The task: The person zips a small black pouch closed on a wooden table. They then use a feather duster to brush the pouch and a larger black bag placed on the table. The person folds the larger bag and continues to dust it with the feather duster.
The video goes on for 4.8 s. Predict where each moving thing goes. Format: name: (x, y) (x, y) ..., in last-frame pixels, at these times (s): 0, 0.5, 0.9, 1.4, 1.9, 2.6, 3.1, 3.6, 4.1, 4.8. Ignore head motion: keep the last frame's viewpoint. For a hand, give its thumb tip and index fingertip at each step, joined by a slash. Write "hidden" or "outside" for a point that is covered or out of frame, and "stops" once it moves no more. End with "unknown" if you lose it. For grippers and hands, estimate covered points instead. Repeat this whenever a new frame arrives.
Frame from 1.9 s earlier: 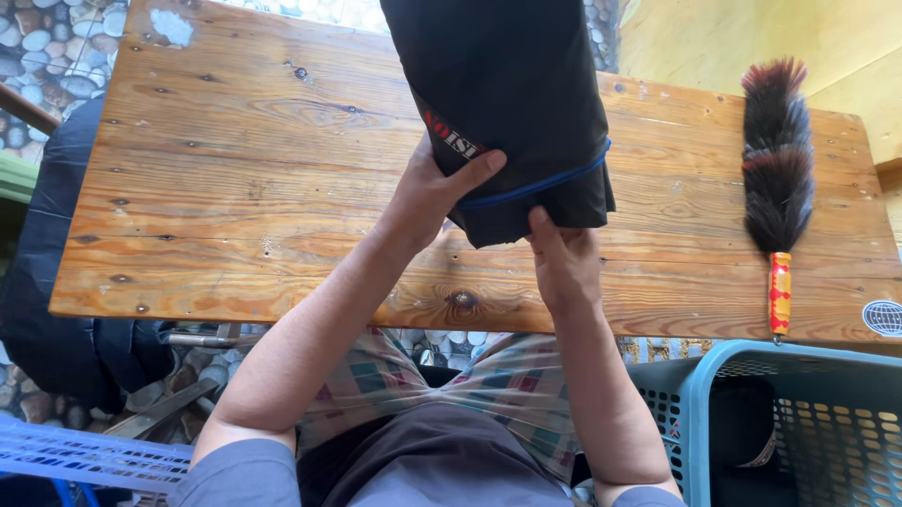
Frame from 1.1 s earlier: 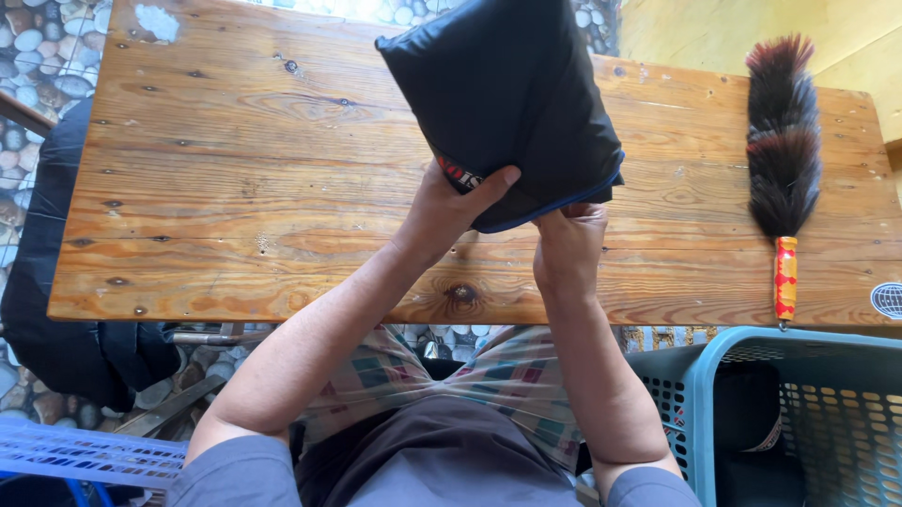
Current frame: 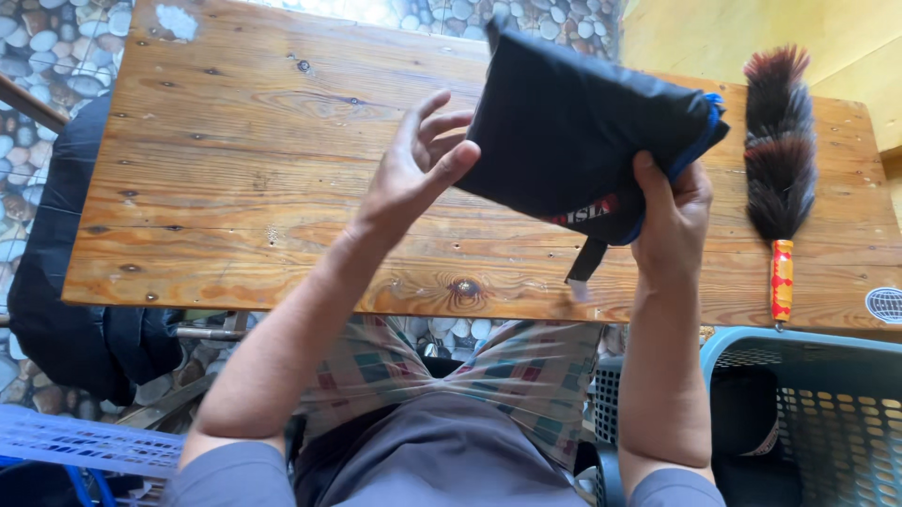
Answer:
black pouch with blue zipper: (585, 138) (540, 184) (563, 193) (565, 198) (561, 204) (568, 200) (577, 206) stops
left hand: (472, 156)/(446, 96) (494, 188)/(496, 166) (553, 202)/(552, 107) (559, 168)/(547, 171) (561, 174)/(550, 161) (556, 179)/(537, 165) (562, 179)/(582, 162) (572, 166)/(558, 169) stops
right hand: (643, 148)/(649, 142) (597, 176)/(599, 171) (603, 183)/(608, 165) (564, 218)/(585, 160) (582, 171)/(583, 192) (588, 173)/(591, 158) (593, 182)/(590, 179) (594, 218)/(616, 184) (602, 215)/(605, 194) (602, 210)/(607, 178)

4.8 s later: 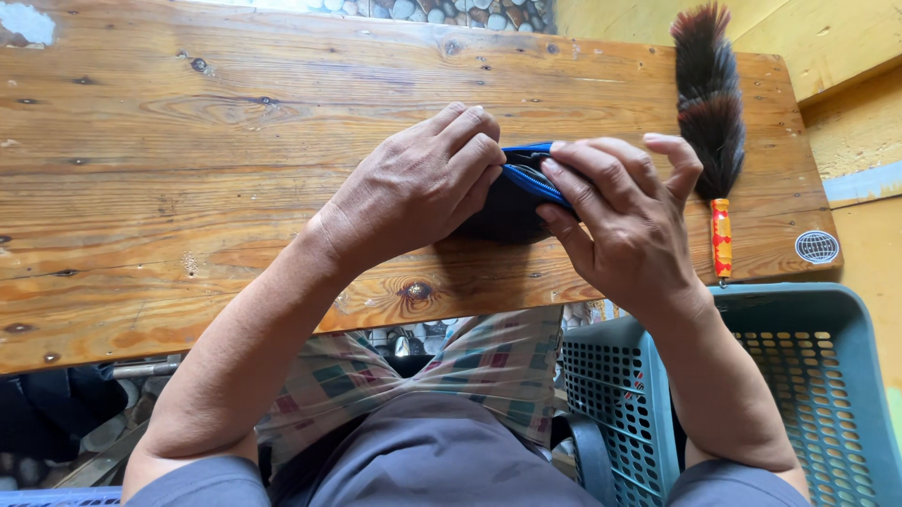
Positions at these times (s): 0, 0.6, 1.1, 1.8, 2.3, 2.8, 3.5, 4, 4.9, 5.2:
black pouch with blue zipper: (516, 197) (515, 196) (515, 194) (504, 196) (501, 195) (498, 193) (491, 194) (484, 197) stops
left hand: (500, 161)/(490, 166) (493, 162)/(491, 165) (489, 164)/(493, 158) (490, 185)/(474, 157) (485, 176)/(464, 170) (481, 169)/(461, 167) (480, 174)/(463, 163) (480, 176)/(462, 169) (466, 188)/(446, 163) (457, 182)/(446, 170)
right hand: (542, 201)/(544, 166) (536, 196)/(530, 167) (532, 191)/(533, 173) (534, 185)/(539, 181) (524, 165)/(533, 168) (523, 159)/(518, 153) (516, 179)/(513, 157) (493, 179)/(498, 165) stops

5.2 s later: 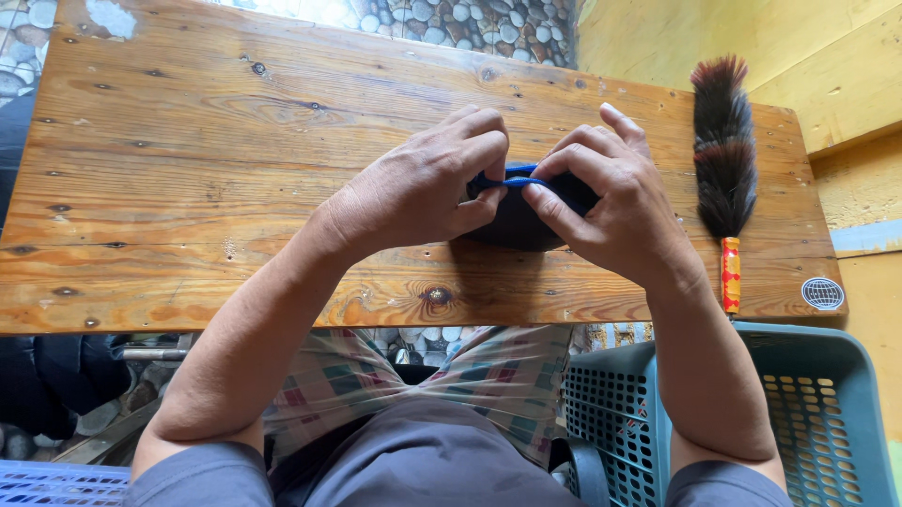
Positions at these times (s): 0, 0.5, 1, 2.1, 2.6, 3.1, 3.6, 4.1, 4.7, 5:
black pouch with blue zipper: (517, 211) (515, 209) (515, 212) (510, 213) (501, 208) (508, 212) (502, 209) stops
left hand: (496, 192)/(488, 180) (496, 181)/(512, 156) (498, 189)/(500, 169) (494, 185)/(490, 163) (461, 190)/(463, 155) (498, 196)/(484, 166) (492, 193)/(479, 176) (487, 181)/(488, 171) (487, 179)/(486, 173) (484, 178)/(490, 133)
right hand: (526, 190)/(538, 182) (525, 184)/(524, 173) (519, 184)/(519, 175) (514, 178)/(525, 174) (517, 174)/(529, 176) (517, 174)/(522, 168) (507, 209)/(507, 180) (509, 180)/(512, 172) (501, 184)/(511, 178) (500, 183)/(513, 179)

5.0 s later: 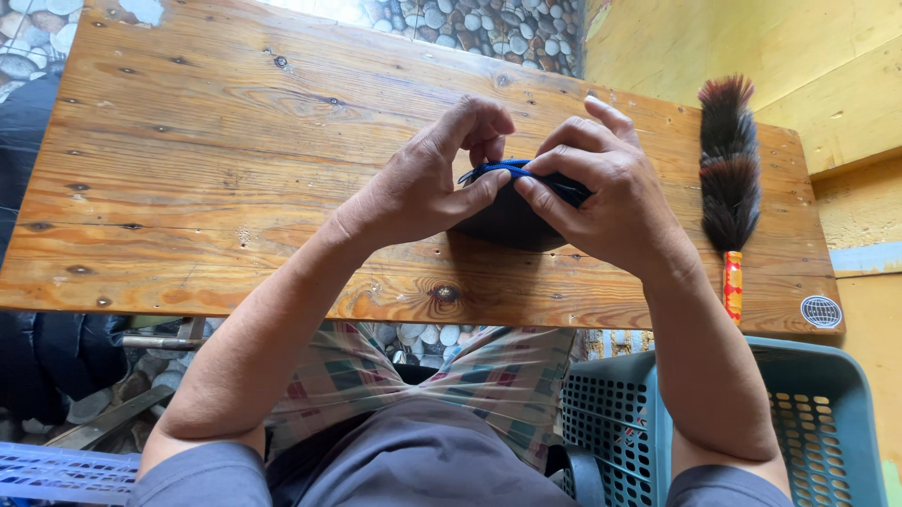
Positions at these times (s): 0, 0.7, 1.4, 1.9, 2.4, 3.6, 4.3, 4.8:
left hand: (502, 177)/(510, 133) (487, 188)/(487, 171) (475, 147)/(489, 149) (481, 154)/(510, 150) (466, 146)/(500, 123) (486, 155)/(506, 150) (496, 156)/(511, 150) (502, 156)/(515, 143)
right hand: (517, 183)/(529, 179) (517, 178)/(521, 170) (517, 177)/(521, 169) (514, 175)/(521, 165) (515, 173)/(520, 164) (514, 179)/(519, 167) (516, 176)/(526, 164) (515, 182)/(520, 159)

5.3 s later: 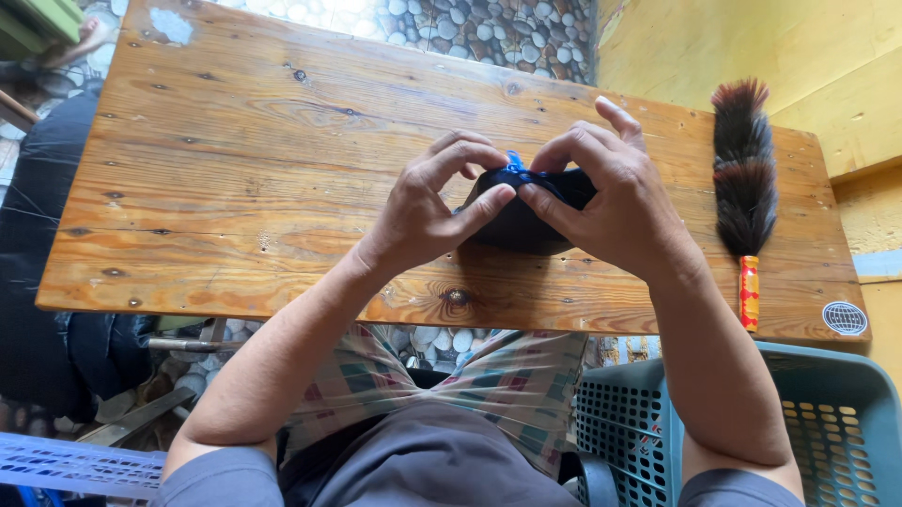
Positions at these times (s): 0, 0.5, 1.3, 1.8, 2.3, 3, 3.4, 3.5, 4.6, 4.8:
black pouch with blue zipper: (521, 213) (519, 210) (511, 189) (536, 188) (542, 190) (545, 198) stops
left hand: (509, 191)/(507, 168) (506, 178)/(503, 169) (492, 182)/(492, 125) (546, 191)/(550, 162) (544, 197)/(525, 182) (554, 189)/(525, 184) (552, 188)/(524, 178) (554, 186)/(528, 177) (552, 190)/(525, 186) (552, 193)/(525, 189)
right hand: (522, 189)/(539, 174) (509, 154)/(520, 154) (558, 202)/(573, 153) (555, 201)/(563, 156) (559, 203)/(562, 174) (565, 199)/(594, 152) (565, 201)/(569, 174) (565, 199)/(568, 173) (570, 187)/(572, 184) (568, 182)/(572, 183)

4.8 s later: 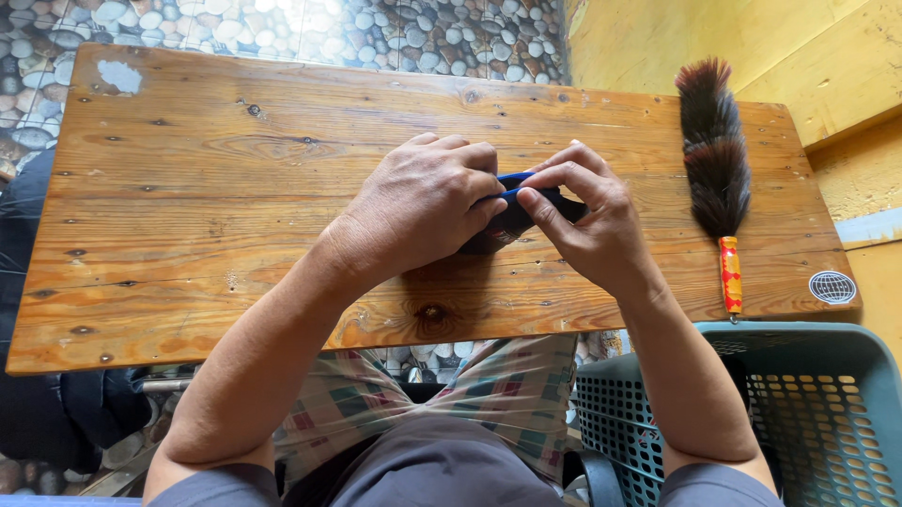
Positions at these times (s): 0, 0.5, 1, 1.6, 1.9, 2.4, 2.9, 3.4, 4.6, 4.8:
black pouch with blue zipper: (503, 214) (505, 216) (500, 216) (494, 219) (484, 219) (475, 220) (460, 214) (465, 217) (488, 216) (499, 214)
left hand: (507, 205)/(483, 202) (503, 204)/(487, 201) (502, 199)/(510, 168) (501, 202)/(503, 148) (484, 203)/(479, 185) (482, 207)/(476, 182) (422, 186)/(428, 166) (412, 185)/(434, 178) (471, 172)/(490, 166) (485, 172)/(488, 172)
right hand: (522, 193)/(526, 193) (519, 195)/(524, 190) (522, 194)/(524, 188) (507, 198)/(508, 188) (507, 199)/(509, 189) (495, 196)/(499, 187) (498, 192)/(497, 184) (498, 193)/(496, 183) (501, 195)/(507, 177) (501, 200)/(539, 166)

